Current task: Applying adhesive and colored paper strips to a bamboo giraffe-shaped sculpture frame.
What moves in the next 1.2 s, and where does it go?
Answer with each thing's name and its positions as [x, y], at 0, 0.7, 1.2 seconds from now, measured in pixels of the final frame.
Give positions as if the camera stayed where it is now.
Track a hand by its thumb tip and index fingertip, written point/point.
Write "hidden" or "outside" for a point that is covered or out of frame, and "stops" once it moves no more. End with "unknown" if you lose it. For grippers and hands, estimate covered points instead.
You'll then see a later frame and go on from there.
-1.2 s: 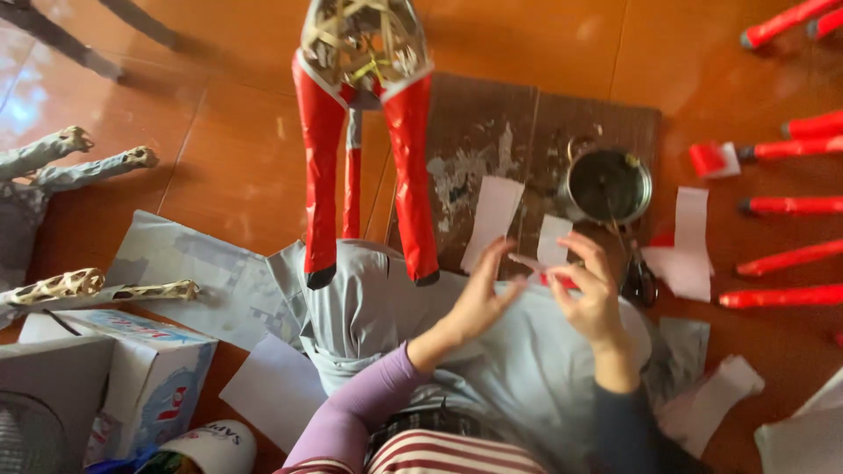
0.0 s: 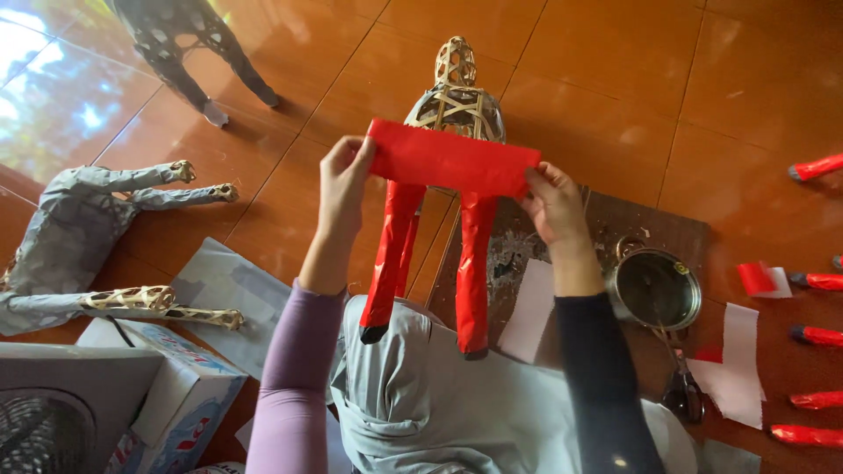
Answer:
left hand: [372, 143]/[379, 148] [377, 148]/[383, 154] [389, 130]/[423, 139]
right hand: [525, 175]/[522, 169] [507, 176]/[502, 181] [513, 172]/[463, 180]

